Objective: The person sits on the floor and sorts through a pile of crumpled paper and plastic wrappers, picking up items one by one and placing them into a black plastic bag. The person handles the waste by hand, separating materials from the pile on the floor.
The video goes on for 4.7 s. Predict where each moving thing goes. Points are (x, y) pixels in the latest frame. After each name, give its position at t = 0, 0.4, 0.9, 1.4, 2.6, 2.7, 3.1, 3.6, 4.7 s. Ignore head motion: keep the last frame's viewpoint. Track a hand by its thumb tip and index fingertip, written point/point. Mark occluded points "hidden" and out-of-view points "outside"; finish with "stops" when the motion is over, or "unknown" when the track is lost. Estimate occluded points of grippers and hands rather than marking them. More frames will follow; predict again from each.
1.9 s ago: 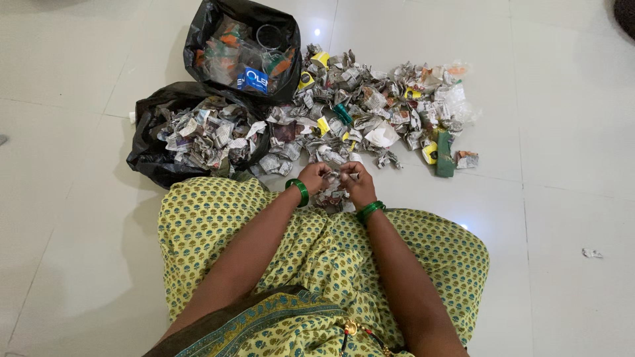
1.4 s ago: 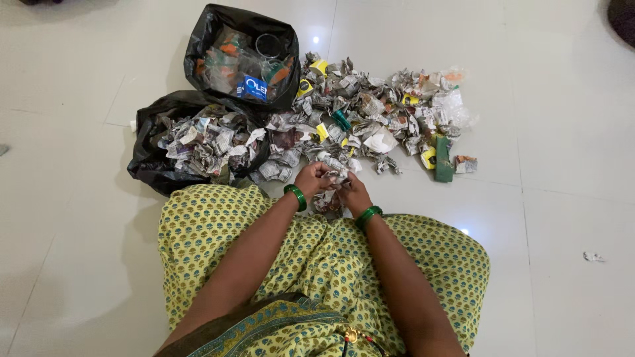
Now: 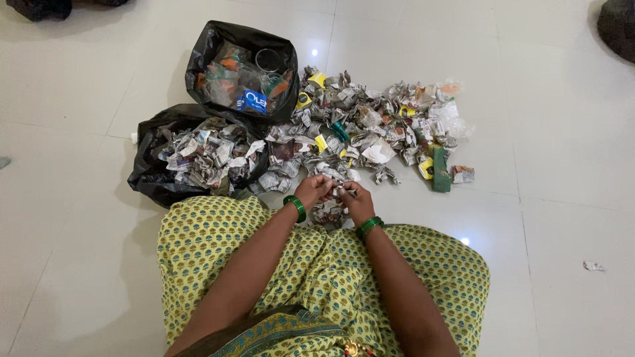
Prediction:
left hand: (330, 183)/(335, 185) (335, 187)/(331, 179) (329, 193)/(334, 180) (333, 183)/(337, 183) (337, 194)/(335, 187) (333, 191)/(334, 188) (333, 186)/(328, 191) (331, 186)/(335, 179) (314, 172)/(321, 170)
right hand: (340, 190)/(339, 189) (343, 193)/(339, 185) (347, 192)/(346, 178) (348, 189)/(349, 189) (339, 196)/(339, 192) (340, 191)/(338, 190) (343, 190)/(342, 194) (328, 203)/(343, 179) (359, 186)/(354, 182)

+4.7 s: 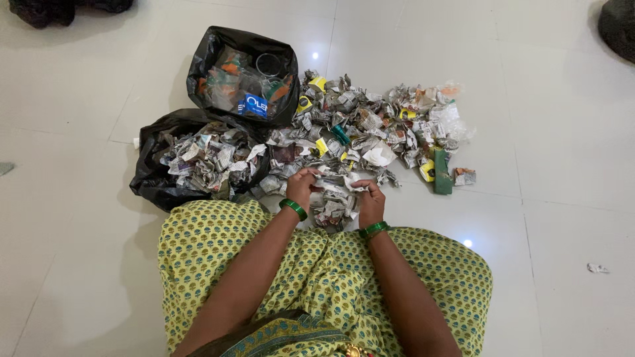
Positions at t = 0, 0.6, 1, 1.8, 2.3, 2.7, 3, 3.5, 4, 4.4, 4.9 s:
crumpled newspaper piece: (335, 182) (343, 188) (343, 190) (346, 186) (343, 182) (341, 185) (341, 182) (330, 180) (269, 150) (211, 144) (206, 151)
left hand: (314, 176)/(321, 173) (335, 192)/(337, 181) (335, 197)/(338, 189) (339, 189)/(339, 187) (338, 186)/(339, 179) (334, 186)/(339, 179) (335, 185)/(335, 184) (332, 178)/(329, 175) (275, 148)/(272, 146) (231, 150)/(219, 147) (275, 153)/(266, 146)
right hand: (359, 189)/(354, 185) (340, 196)/(349, 182) (345, 200)/(350, 198) (350, 190)/(353, 191) (349, 182)/(353, 191) (345, 189)/(345, 183) (344, 189)/(345, 185) (337, 193)/(335, 183) (344, 193)/(342, 187) (345, 197)/(343, 191) (350, 193)/(355, 187)

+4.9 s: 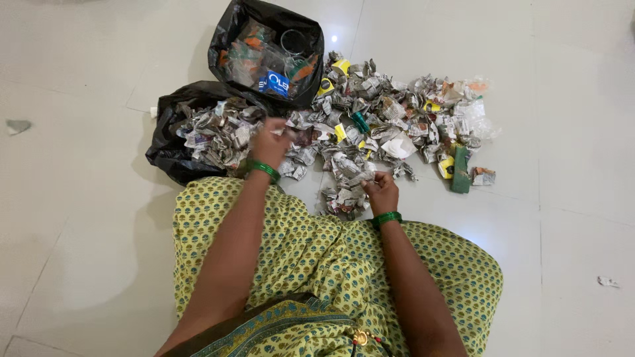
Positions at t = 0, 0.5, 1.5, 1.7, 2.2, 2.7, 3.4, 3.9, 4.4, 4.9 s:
black plastic bag of paper scraps: (211, 132) (211, 132) (211, 132) (219, 130) (219, 129) (214, 122) (225, 126) (225, 127) (223, 126) (227, 129)
left hand: (293, 135)/(284, 126) (349, 179)/(349, 176) (227, 126)/(217, 120) (185, 142)/(143, 148) (196, 159)/(197, 162) (191, 159)/(191, 163) (167, 138)/(145, 146) (179, 142)/(152, 160) (180, 151)/(159, 143) (207, 126)/(174, 104)
right hand: (363, 182)/(369, 176) (360, 179)/(360, 173) (361, 182)/(359, 176) (354, 184)/(352, 178) (286, 154)/(289, 154) (271, 132)/(277, 133) (294, 115)/(309, 111) (291, 125)/(292, 122) (291, 128)/(293, 119) (313, 130)/(326, 113)

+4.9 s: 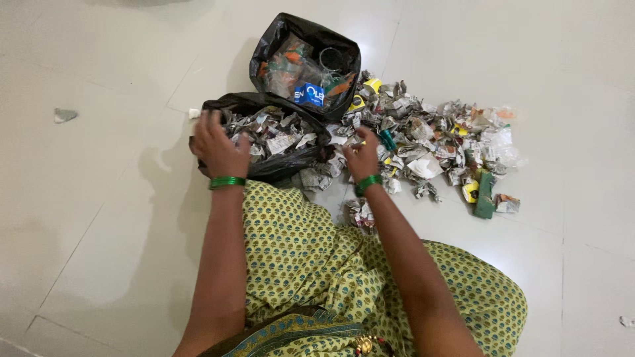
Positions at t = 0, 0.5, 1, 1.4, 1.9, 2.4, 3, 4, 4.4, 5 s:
green wrapper: (485, 195) (485, 195) (491, 190) (442, 183) (465, 162) (378, 191) (360, 184) (359, 188) (385, 213) (376, 210)
yellow label with black circle: (471, 190) (471, 190) (471, 190) (428, 180) (437, 185) (437, 185) (437, 185) (437, 185) (431, 192) (440, 195)
left hand: (243, 134)/(215, 111) (351, 187)/(332, 158) (350, 185)/(331, 164) (360, 194)/(354, 186) (357, 187)/(351, 185) (369, 195)/(363, 173) (352, 189)/(339, 176) (352, 194)/(339, 163) (369, 217)/(374, 190) (357, 206)/(354, 175)
right hand: (343, 145)/(357, 129) (439, 200)/(462, 190) (464, 204)/(496, 193) (431, 202)/(434, 186) (464, 180)/(467, 167) (388, 203)/(382, 186) (468, 197)/(493, 187) (412, 204)/(400, 201) (424, 200)/(429, 171) (413, 190)/(403, 180)

